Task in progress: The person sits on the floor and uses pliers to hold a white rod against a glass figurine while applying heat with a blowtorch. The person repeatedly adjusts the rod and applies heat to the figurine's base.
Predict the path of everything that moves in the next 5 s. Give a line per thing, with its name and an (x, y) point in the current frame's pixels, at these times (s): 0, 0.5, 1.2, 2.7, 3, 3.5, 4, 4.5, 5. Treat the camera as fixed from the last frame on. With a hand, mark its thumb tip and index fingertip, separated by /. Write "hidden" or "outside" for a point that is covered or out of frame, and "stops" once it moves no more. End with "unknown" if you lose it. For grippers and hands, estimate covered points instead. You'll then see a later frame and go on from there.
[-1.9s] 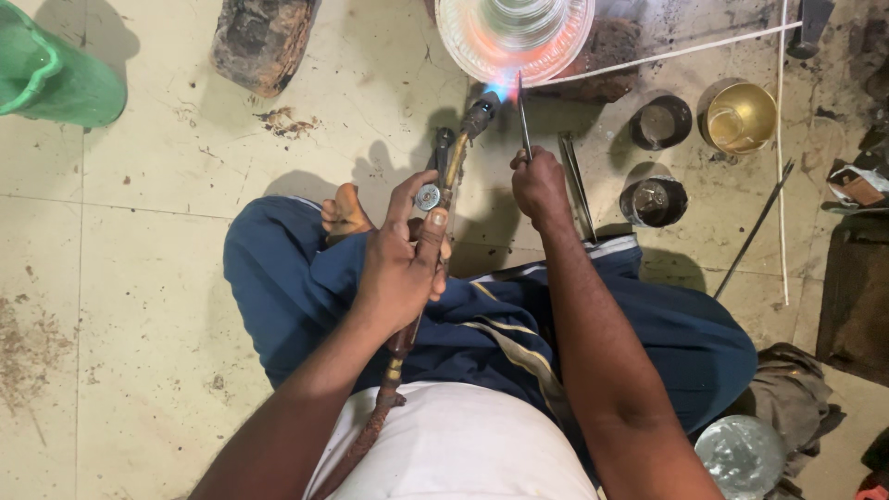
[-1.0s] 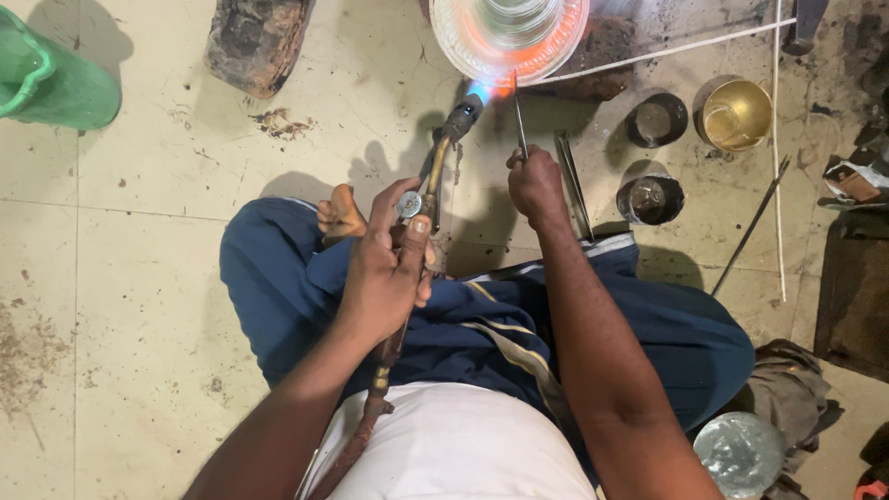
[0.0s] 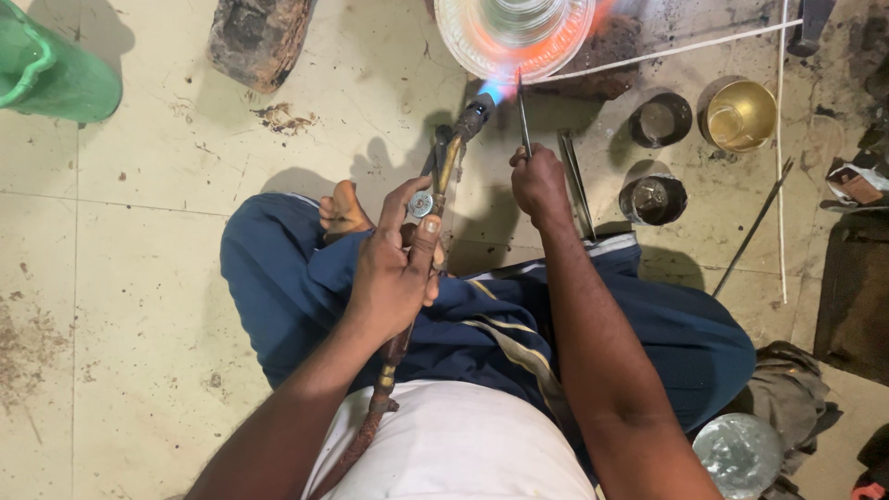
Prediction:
brass blowtorch with hose: (426, 208) (427, 208) (438, 215) (434, 217) (433, 218) (433, 216) (435, 221) (450, 223) (449, 224)
left hand: (438, 223)/(428, 183) (438, 221)/(428, 181) (454, 235)/(433, 187) (451, 236)/(425, 186) (452, 236)/(427, 187) (451, 235)/(426, 186) (455, 244)/(423, 189) (469, 252)/(433, 186) (468, 252)/(429, 187)

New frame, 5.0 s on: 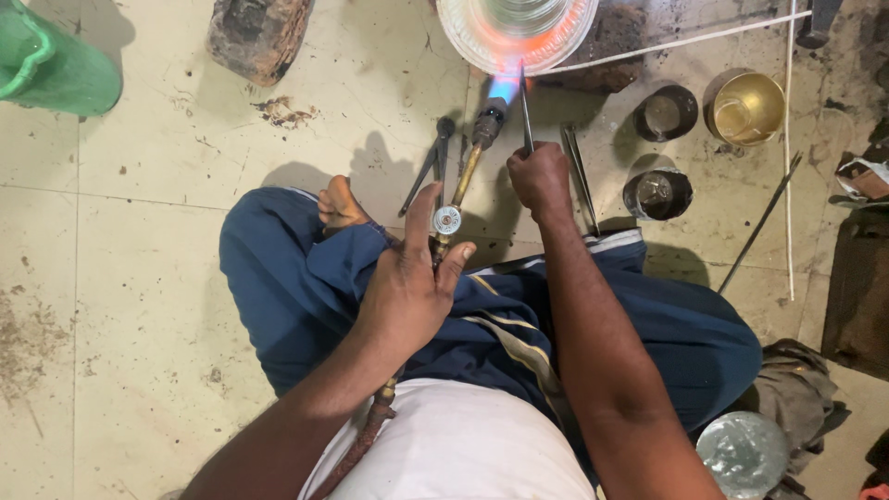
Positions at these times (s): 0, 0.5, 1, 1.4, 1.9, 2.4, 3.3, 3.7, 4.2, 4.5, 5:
brass blowtorch with hose: (447, 221) (445, 219) (442, 217) (443, 217) (443, 215) (442, 215) (443, 215) (445, 217) (424, 214) (445, 220) (448, 222)
left hand: (467, 250)/(427, 183) (466, 245)/(425, 178) (462, 241)/(423, 177) (463, 243)/(423, 176) (463, 243)/(423, 176) (464, 242)/(424, 174) (463, 244)/(426, 178) (465, 243)/(430, 180) (446, 243)/(403, 178) (466, 249)/(426, 180) (469, 253)/(428, 184)
right hand: (513, 160)/(517, 159) (514, 160)/(517, 160) (514, 160)/(517, 159) (514, 160)/(516, 159) (513, 160)/(516, 159) (512, 160)/(516, 160) (512, 161)/(516, 160) (512, 161)/(515, 160) (512, 159)/(522, 154) (511, 158)/(535, 142) (507, 157)/(551, 140)

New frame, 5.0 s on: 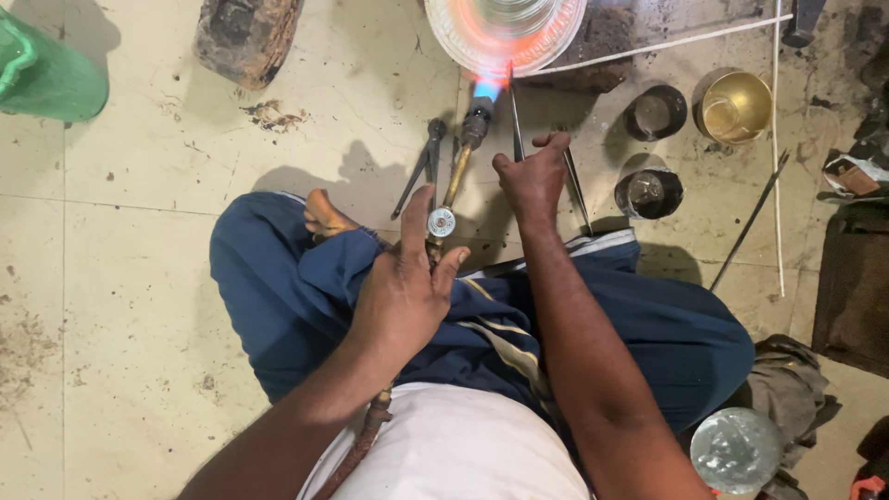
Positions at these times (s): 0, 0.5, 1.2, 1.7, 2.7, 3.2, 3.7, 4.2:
brass blowtorch with hose: (440, 224) (443, 223) (429, 215) (420, 211) (461, 214) stops
long metal tweezer pliers: (515, 121) (516, 122) (516, 122) (517, 112) stops
left hand: (462, 254)/(420, 186) (464, 254)/(423, 183) (452, 247)/(409, 176) (448, 239)/(401, 168) (480, 245)/(438, 174) (482, 244)/(437, 172) (476, 246)/(432, 173) (476, 247)/(430, 174)
right hand: (502, 158)/(544, 141) (502, 158)/(549, 141) (497, 151)/(555, 135) (496, 139)/(557, 124) (495, 133)/(563, 114) stops

